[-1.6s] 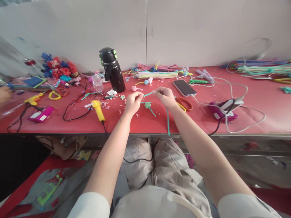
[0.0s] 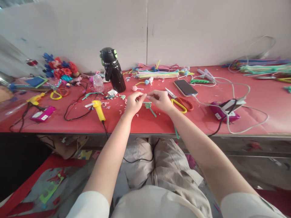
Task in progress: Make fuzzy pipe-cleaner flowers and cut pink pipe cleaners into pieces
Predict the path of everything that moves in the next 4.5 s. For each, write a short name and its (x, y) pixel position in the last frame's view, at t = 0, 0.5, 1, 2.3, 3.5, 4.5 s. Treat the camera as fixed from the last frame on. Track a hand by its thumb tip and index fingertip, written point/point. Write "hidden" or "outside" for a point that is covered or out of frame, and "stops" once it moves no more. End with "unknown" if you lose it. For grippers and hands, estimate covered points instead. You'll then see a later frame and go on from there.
long green pipe cleaner with coiled end: (172, 122) (167, 114) (167, 113) (167, 114) (168, 114) (172, 123)
short green pipe-cleaner stem: hidden hidden (142, 103) (148, 90) (149, 90) (151, 88)
left hand: (148, 94)/(145, 99) (148, 94)/(142, 102) (138, 94)/(141, 94) (150, 99)/(145, 96) (148, 97)/(146, 97) (149, 96)/(147, 94)

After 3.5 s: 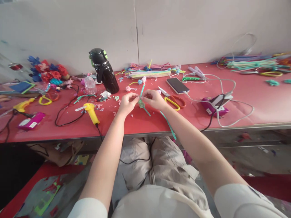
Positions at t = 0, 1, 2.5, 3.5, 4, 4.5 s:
long green pipe cleaner with coiled end: (162, 113) (167, 122) (160, 114) stops

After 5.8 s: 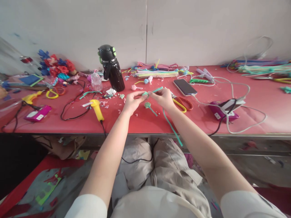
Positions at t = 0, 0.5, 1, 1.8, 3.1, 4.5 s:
long green pipe cleaner with coiled end: (165, 116) (166, 116) (170, 116) (151, 122) (154, 124) (165, 116)
left hand: (149, 95)/(147, 93) (149, 95)/(147, 93) (148, 94)/(147, 94) (148, 94)/(147, 94) (148, 94)/(145, 95) (145, 93)/(141, 92)
right hand: (149, 92)/(152, 99) (147, 94)/(150, 98) (147, 96)/(150, 99) (148, 95)/(149, 97) (146, 95)/(147, 97) (144, 99)/(146, 99)

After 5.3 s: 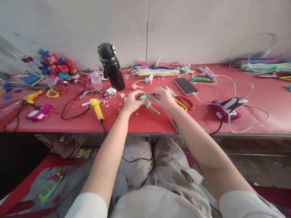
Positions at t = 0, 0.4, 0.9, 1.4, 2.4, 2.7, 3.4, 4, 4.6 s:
left hand: (150, 101)/(146, 95) (150, 100)/(147, 96) (150, 101)/(147, 95) (151, 100)/(148, 94) (149, 98)/(145, 92) (148, 97)/(144, 92) (146, 93)/(148, 95) (147, 98)/(147, 95) (145, 95)/(144, 92)

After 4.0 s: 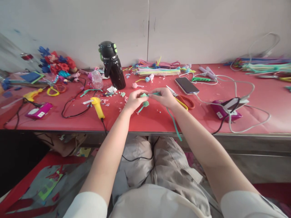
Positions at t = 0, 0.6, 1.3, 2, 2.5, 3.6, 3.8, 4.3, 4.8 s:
long green pipe cleaner with coiled end: (170, 112) (172, 111) (174, 119) (169, 114) (173, 112) (172, 109) (171, 109) (171, 114) (176, 120)
short green pipe-cleaner stem: (154, 94) (151, 88) (151, 92) hidden hidden (156, 93) (155, 93) (152, 92) (150, 98)
left hand: (148, 98)/(148, 94) (145, 95)/(145, 91) (146, 97)/(146, 95) (145, 100)/(148, 98) (147, 100)/(150, 93) (151, 96)/(150, 95) (150, 96)/(149, 98) (146, 95)/(146, 97) (145, 99)/(146, 101)
right hand: (148, 95)/(149, 96) (149, 96)/(149, 93) (149, 98)/(147, 99) (149, 102)/(149, 103) (150, 97)/(150, 97) (152, 96)/(153, 97) (150, 96)/(155, 99) (147, 97)/(149, 99) (149, 99)/(149, 101)

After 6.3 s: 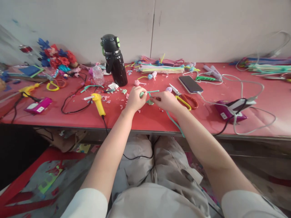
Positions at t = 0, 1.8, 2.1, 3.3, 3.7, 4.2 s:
long green pipe cleaner with coiled end: (168, 114) (176, 119) (176, 113) (175, 114) (175, 107) (175, 116)
left hand: (145, 93)/(146, 96) (150, 93)/(150, 96) (149, 97)/(152, 98) (149, 95)/(150, 98) (149, 91)/(150, 94) (146, 90)/(146, 93)
right hand: (151, 100)/(156, 104) (151, 97)/(153, 102) (153, 94)/(154, 95) (152, 93)/(154, 96) (154, 91)/(154, 94) (149, 97)/(152, 101)

